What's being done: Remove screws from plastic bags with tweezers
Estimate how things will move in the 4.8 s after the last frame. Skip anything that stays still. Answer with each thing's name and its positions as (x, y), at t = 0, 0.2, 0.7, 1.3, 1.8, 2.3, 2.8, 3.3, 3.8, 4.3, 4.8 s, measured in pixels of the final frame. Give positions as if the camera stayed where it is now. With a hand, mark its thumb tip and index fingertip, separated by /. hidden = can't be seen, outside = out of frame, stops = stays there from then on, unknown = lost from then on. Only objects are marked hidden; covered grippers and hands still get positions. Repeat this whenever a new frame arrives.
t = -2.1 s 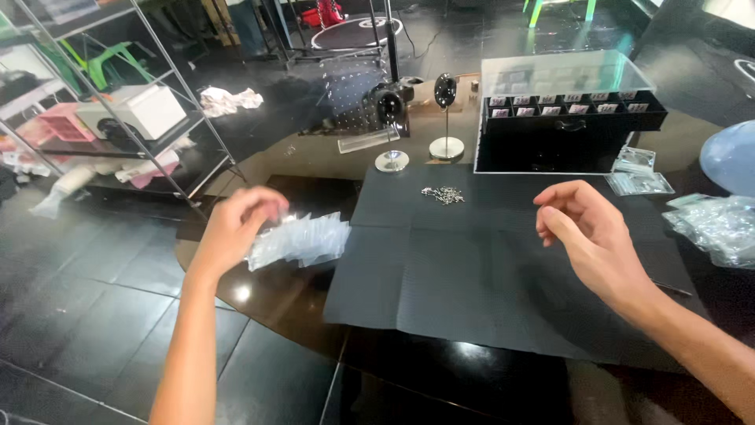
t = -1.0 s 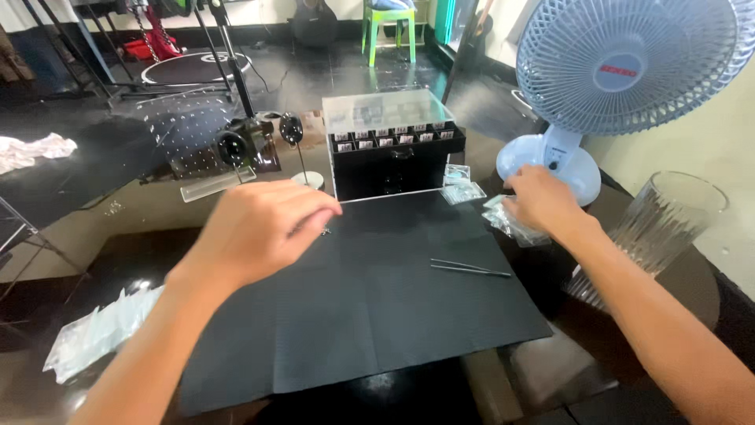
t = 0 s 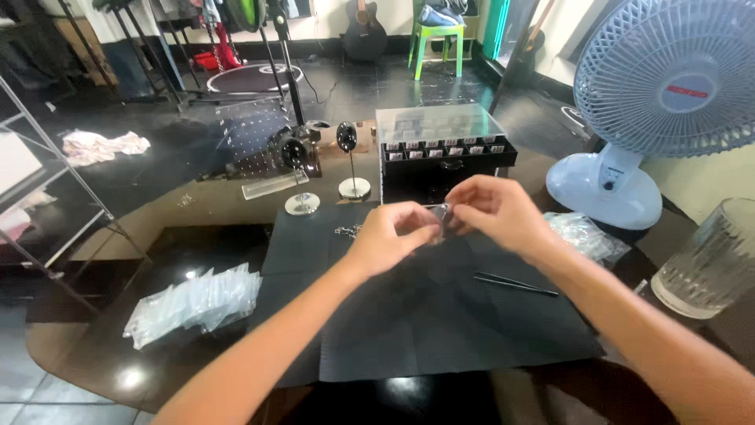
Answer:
metal tweezers: (516, 283) (516, 283) (516, 283) (516, 283) (516, 283) (516, 283) (516, 283) (490, 278) (446, 214) (442, 233) (436, 237)
small clear zip bag: (438, 220) (433, 227) (432, 228) (423, 259) (422, 268) (417, 249) (418, 245) (413, 242) (401, 230) (417, 243) (417, 246)
left hand: (441, 232)/(439, 225) (433, 237)/(425, 230) (437, 237)/(434, 228) (430, 246)/(428, 243) (432, 261)/(422, 251) (431, 266)/(430, 227) (432, 252)/(433, 225) (421, 240)/(424, 225) (414, 236)/(411, 212) (424, 253)/(428, 227) (419, 254)/(432, 231)
right hand: (457, 212)/(448, 198) (449, 231)/(445, 216) (439, 245)/(438, 232) (436, 253)/(432, 253) (434, 257)/(431, 255) (433, 249)/(434, 244) (439, 241)/(438, 239) (510, 289)/(512, 281) (478, 216)/(479, 215) (457, 233)/(452, 226) (453, 234)/(449, 230)

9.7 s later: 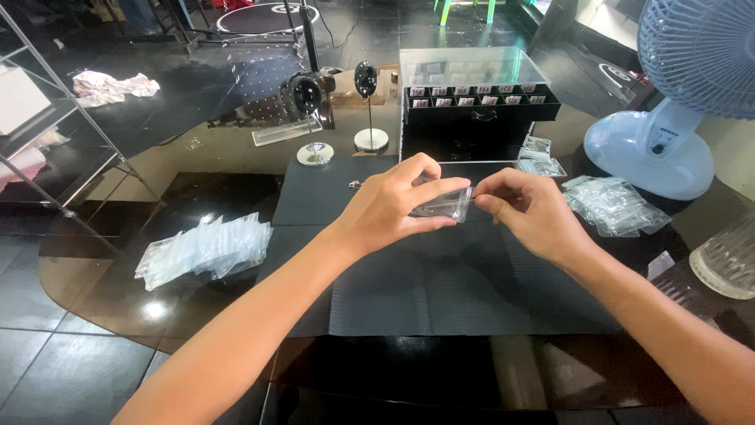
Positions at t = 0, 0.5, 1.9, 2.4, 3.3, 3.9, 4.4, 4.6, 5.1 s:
metal tweezers: (472, 197) (475, 199) (477, 195) (493, 178) (481, 196) (484, 205) (487, 191) (476, 181) (399, 181)
small clear zip bag: (445, 204) (446, 209) (442, 200) (432, 188) (443, 197) (445, 210) (431, 197) (393, 170) (348, 150)
left hand: (453, 222)/(463, 185) (449, 223)/(462, 189) (451, 217)/(461, 180) (450, 201)/(451, 165) (456, 210)/(463, 176) (451, 222)/(464, 193) (445, 217)/(451, 180) (410, 190)/(407, 150) (367, 163)/(357, 130)
right hand: (478, 199)/(474, 195) (480, 201)/(477, 197) (489, 192)/(484, 190) (509, 174)/(511, 171) (488, 194)/(485, 193) (487, 205)/(483, 200) (496, 186)/(495, 184) (494, 177)/(494, 172) (432, 175)/(430, 173)

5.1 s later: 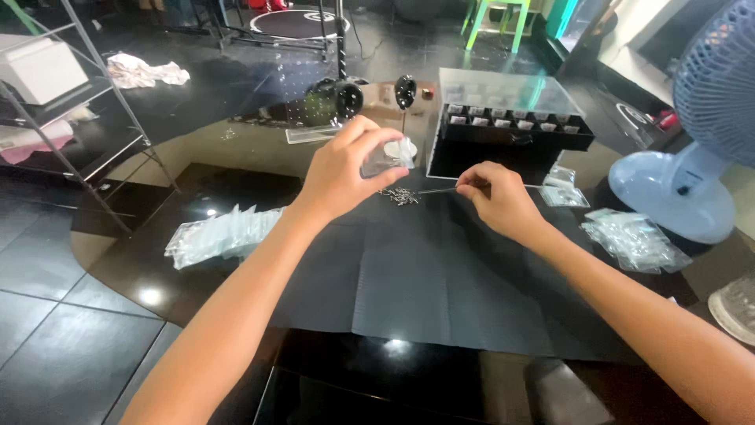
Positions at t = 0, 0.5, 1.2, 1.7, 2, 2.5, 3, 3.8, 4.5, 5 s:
metal tweezers: (446, 190) (454, 189) (556, 263) stops
small clear zip bag: (390, 156) (385, 158) (486, 193) (485, 223) (486, 229) (489, 219) (488, 219) (487, 222) (490, 223) (494, 210)
left hand: (407, 171)/(401, 139) (403, 172)/(398, 139) (495, 216)/(500, 170) (481, 207)/(479, 209) (481, 213)/(479, 216) (483, 208)/(482, 210) (481, 206)/(476, 211) (482, 213)/(479, 213) (483, 215)/(481, 213) (481, 203)/(478, 198)
right hand: (462, 190)/(460, 188) (477, 194)/(473, 187) (493, 185)/(491, 178) (487, 213)/(480, 206) (484, 220)/(479, 218) (489, 215)/(486, 213) (486, 215)/(482, 210) (485, 217)/(483, 216) (488, 215)/(486, 216) (501, 204)/(500, 205)

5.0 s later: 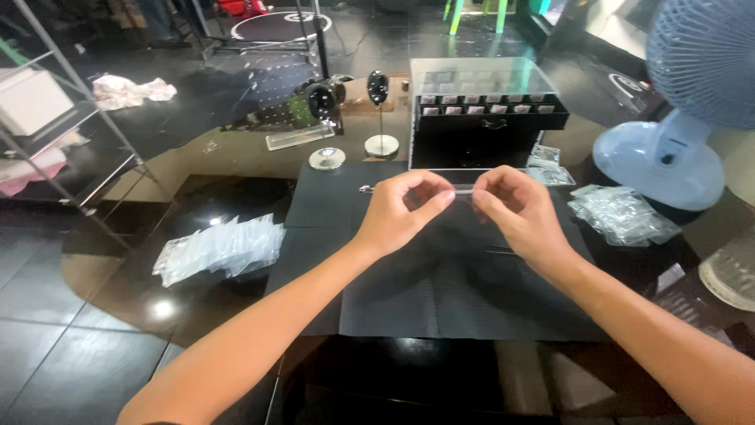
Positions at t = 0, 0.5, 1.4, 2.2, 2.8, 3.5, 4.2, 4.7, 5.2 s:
small clear zip bag: (462, 201) (266, 161) (267, 208) stops
small clear zip bag: hidden hidden hidden (578, 187) (525, 171) (446, 225) (451, 232) (445, 240) (451, 227)
left hand: (453, 194)/(451, 189) (270, 142)/(286, 140) (432, 222)/(426, 225) (412, 229)/(412, 233) (445, 188)/(445, 171) (448, 202)/(455, 194) (455, 222)/(450, 216) (460, 220)/(450, 213) (468, 238)/(459, 220)
right hand: (475, 192)/(474, 194) (480, 196)/(474, 175) (612, 186)/(595, 186) (587, 184)/(596, 183) (545, 160)/(552, 164) (465, 209)/(459, 217) (464, 220)/(456, 227) (466, 217)/(457, 221) (467, 227)/(460, 228)

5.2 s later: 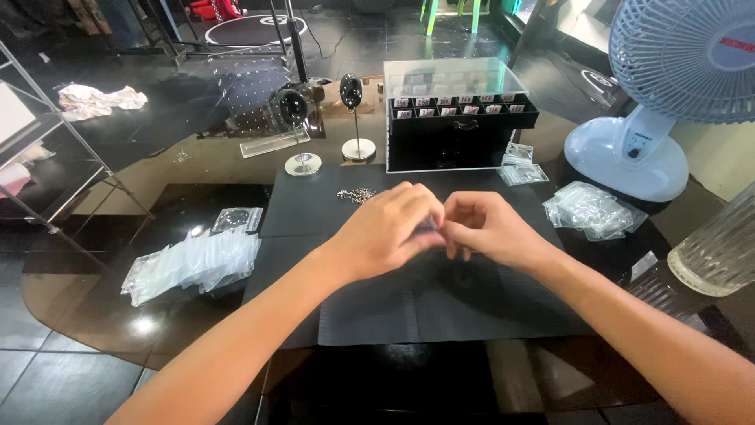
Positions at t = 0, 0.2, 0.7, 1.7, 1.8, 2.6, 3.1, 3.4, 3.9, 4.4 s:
metal tweezers: hidden hidden hidden (489, 251) (491, 249) (457, 206) (455, 211) (453, 213) (449, 215) (450, 209)
small clear zip bag: (427, 230) (421, 221) (432, 231) (414, 210) (413, 210) (421, 215) (423, 216) (423, 217) (422, 215) (418, 212)
left hand: (444, 241)/(434, 224) (429, 241)/(434, 202) (434, 243)/(447, 212) (422, 218)/(427, 192) (422, 218)/(426, 193) (422, 223)/(432, 195) (419, 227)/(432, 198) (419, 228)/(433, 200) (417, 227)/(431, 200) (419, 227)/(427, 193)
right hand: (443, 230)/(437, 231) (435, 229)/(437, 228) (432, 237)/(430, 239) (507, 259)/(509, 252) (507, 256)/(509, 252) (464, 208)/(455, 200) (456, 215)/(453, 208) (456, 222)/(452, 214) (450, 221)/(447, 216) (458, 215)/(454, 209)

